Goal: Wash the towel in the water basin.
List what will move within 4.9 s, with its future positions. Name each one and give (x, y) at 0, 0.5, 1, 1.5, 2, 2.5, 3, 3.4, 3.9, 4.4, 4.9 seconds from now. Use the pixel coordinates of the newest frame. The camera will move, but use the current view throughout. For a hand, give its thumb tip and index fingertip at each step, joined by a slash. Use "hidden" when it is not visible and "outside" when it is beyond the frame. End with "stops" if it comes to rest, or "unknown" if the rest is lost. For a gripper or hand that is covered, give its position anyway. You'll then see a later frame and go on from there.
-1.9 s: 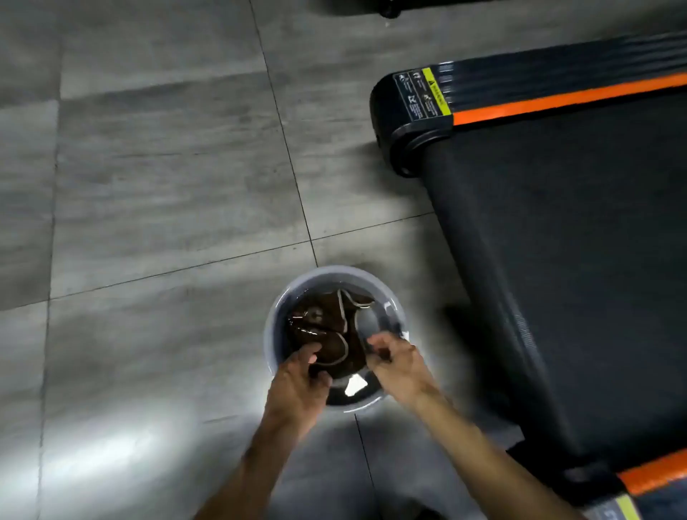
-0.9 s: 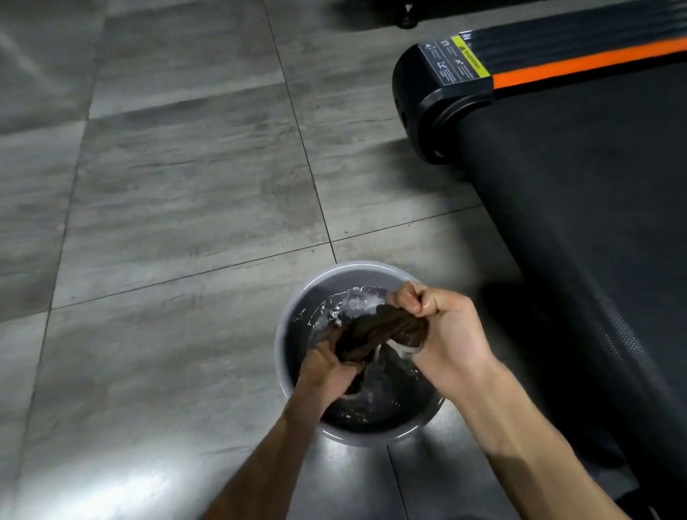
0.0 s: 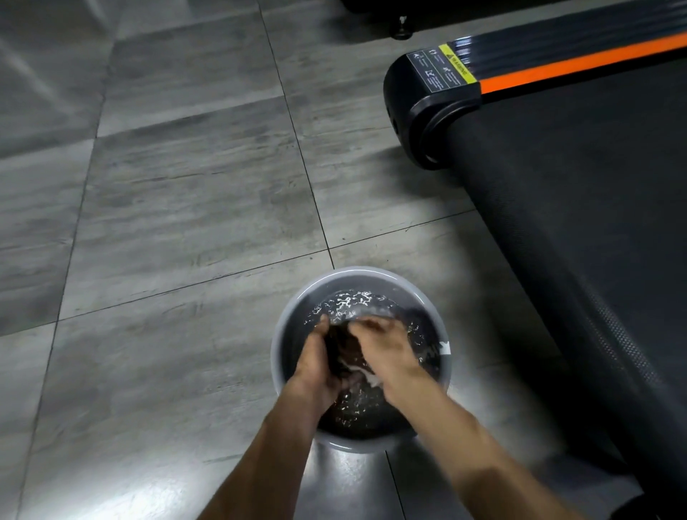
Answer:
brown towel with white trim: (346, 352) (350, 359) (345, 358) (353, 353) (357, 358) (346, 352) (356, 368) (366, 323) (362, 330) (364, 330) (367, 326)
left hand: (333, 324)/(356, 332) (329, 324)/(338, 336) (329, 326)/(349, 337) (331, 313)/(347, 332) (335, 324)/(336, 331) (331, 323)/(347, 331) (348, 352)/(341, 336) (370, 367)/(353, 326) (347, 352)/(355, 324) (383, 378)/(370, 313) (365, 346)/(360, 303)
right hand: (350, 327)/(346, 326) (356, 319)/(363, 325) (359, 346)/(343, 331) (353, 326)/(362, 329) (369, 340)/(350, 334) (348, 332)/(351, 339) (368, 367)/(364, 339) (373, 334)/(365, 315) (399, 348)/(388, 314) (380, 342)/(373, 323) (382, 321)/(364, 312)

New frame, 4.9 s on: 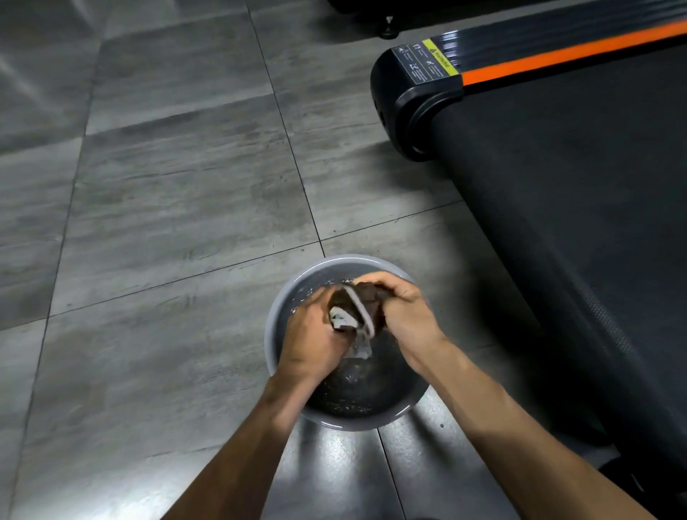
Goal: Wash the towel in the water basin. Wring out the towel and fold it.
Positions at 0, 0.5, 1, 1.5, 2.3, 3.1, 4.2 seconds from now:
brown towel with white trim: (357, 308) (354, 316) (348, 316) (384, 332) (344, 332) (344, 325) (510, 225)
left hand: (356, 326)/(350, 285) (358, 338)/(353, 332) (344, 356)/(355, 339) (364, 314)/(387, 290) (340, 343)/(341, 328) (340, 352)/(353, 329) (506, 215)/(468, 163)
right hand: (371, 302)/(354, 292) (362, 286)/(366, 304) (364, 281)/(355, 277) (369, 322)/(347, 326) (346, 328)/(346, 319) (350, 336)/(343, 298) (569, 191)/(529, 191)

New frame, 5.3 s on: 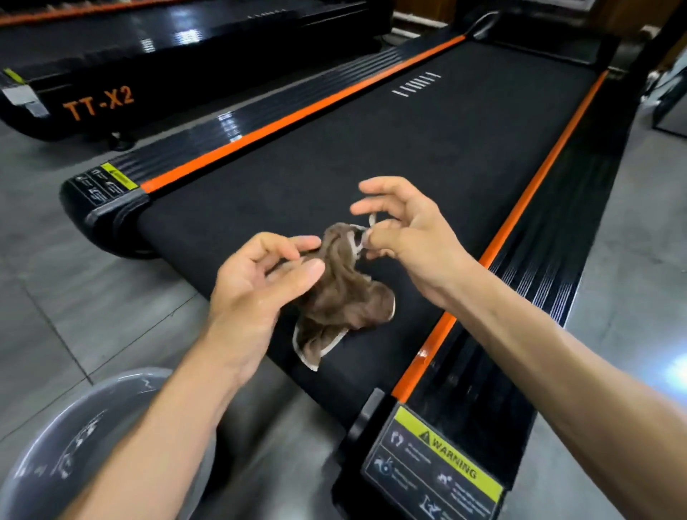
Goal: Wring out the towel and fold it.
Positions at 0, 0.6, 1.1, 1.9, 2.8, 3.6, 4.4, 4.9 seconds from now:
brown towel with white trim: (341, 295) (361, 328) (363, 296) (343, 262) (327, 167) (336, 290) (338, 302) (336, 301)
left hand: (328, 275)/(304, 263) (345, 285)/(346, 257) (360, 239)/(368, 228) (312, 266)/(288, 266) (249, 129)/(262, 111) (271, 321)/(277, 324) (261, 259)/(255, 236) (306, 417)/(302, 359)
right hand: (365, 247)/(357, 198) (361, 288)/(358, 286) (373, 245)/(345, 203) (379, 179)/(413, 174) (423, 94)/(419, 94) (417, 296)/(421, 295) (399, 222)/(405, 198) (399, 339)/(397, 333)

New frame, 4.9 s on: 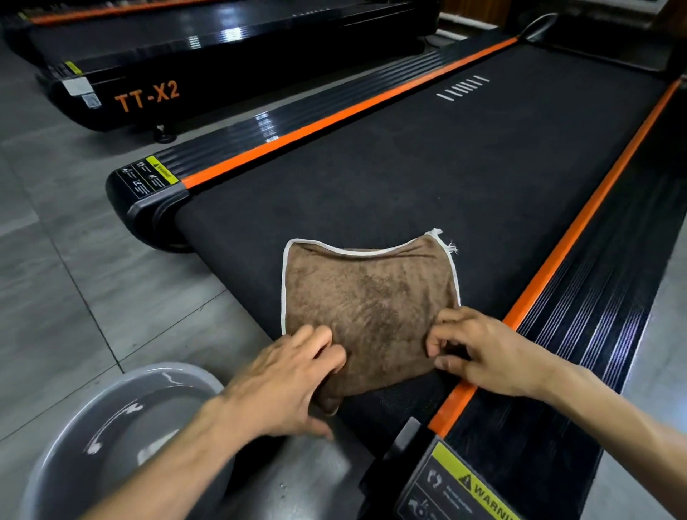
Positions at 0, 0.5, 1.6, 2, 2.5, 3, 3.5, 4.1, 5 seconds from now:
brown towel with white trim: (370, 316) (368, 289) (354, 296) (353, 266) (365, 240) (370, 278) (364, 272) (369, 311) (363, 301)
left hand: (332, 437)/(331, 375) (345, 311)/(337, 318) (270, 262)/(289, 280) (264, 195)/(279, 185) (292, 283)/(308, 281) (287, 289)/(290, 295) (316, 341)/(321, 312) (276, 340)/(293, 341) (318, 297)/(320, 268)
right hand: (435, 363)/(433, 358) (366, 343)/(376, 313) (478, 281)/(483, 287) (449, 177)/(439, 173) (467, 264)/(461, 261) (448, 274)/(440, 276) (436, 320)/(426, 304) (459, 326)/(456, 339) (388, 289)/(399, 284)

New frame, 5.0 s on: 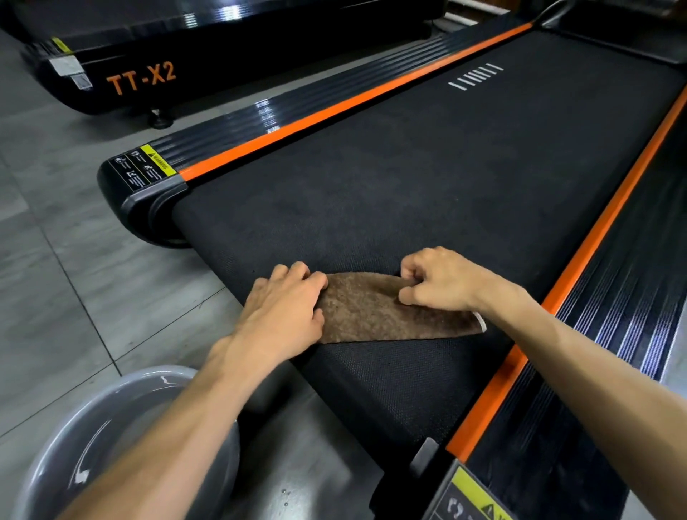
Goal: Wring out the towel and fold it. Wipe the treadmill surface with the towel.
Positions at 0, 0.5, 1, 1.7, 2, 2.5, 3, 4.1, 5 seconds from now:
brown towel with white trim: (376, 309) (367, 290) (352, 286) (368, 269) (368, 310) (341, 323) (314, 281) hidden (582, 216)
left hand: (328, 304)/(329, 272) (348, 287)/(362, 229) (316, 249)/(357, 240) (342, 280)/(373, 227) (334, 305)/(368, 290) (360, 298)/(350, 290) (289, 260)/(315, 264) unknown
right hand: (402, 296)/(414, 292) (381, 274)/(360, 218) (375, 251)/(383, 206) (393, 275)/(361, 279) (419, 248)/(360, 278) (357, 274)/(338, 276) (317, 256)/(319, 254) unknown

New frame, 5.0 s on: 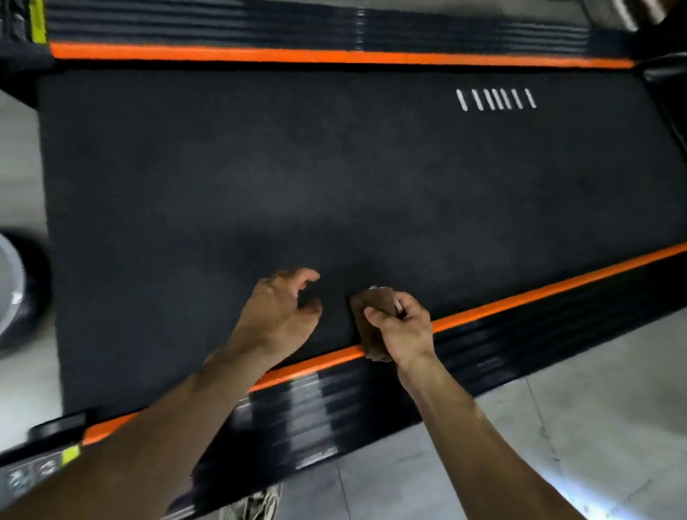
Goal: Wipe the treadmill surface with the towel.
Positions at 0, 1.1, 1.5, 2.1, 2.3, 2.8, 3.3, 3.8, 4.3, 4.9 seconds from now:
brown towel with white trim: (375, 322) (441, 204) (442, 204) (451, 213) (488, 214) (585, 178) (598, 174) (600, 176) (593, 171) (641, 121)
left hand: (318, 300)/(322, 273) (418, 243)/(393, 227) (419, 240)/(397, 212) (439, 233)/(413, 207) (428, 232)/(411, 208) (553, 200)/(550, 174) (572, 189)/(562, 166) (572, 188)/(565, 163) (580, 151)/(577, 128) (598, 157)/(584, 125)
right hand: (366, 310)/(374, 302) (442, 215)/(436, 194) (442, 214)/(435, 194) (460, 219)/(448, 202) (497, 218)/(484, 203) (593, 188)/(588, 168) (597, 187)/(592, 176) (597, 185)/(592, 175) (589, 183)/(589, 168) (650, 117)/(645, 114)

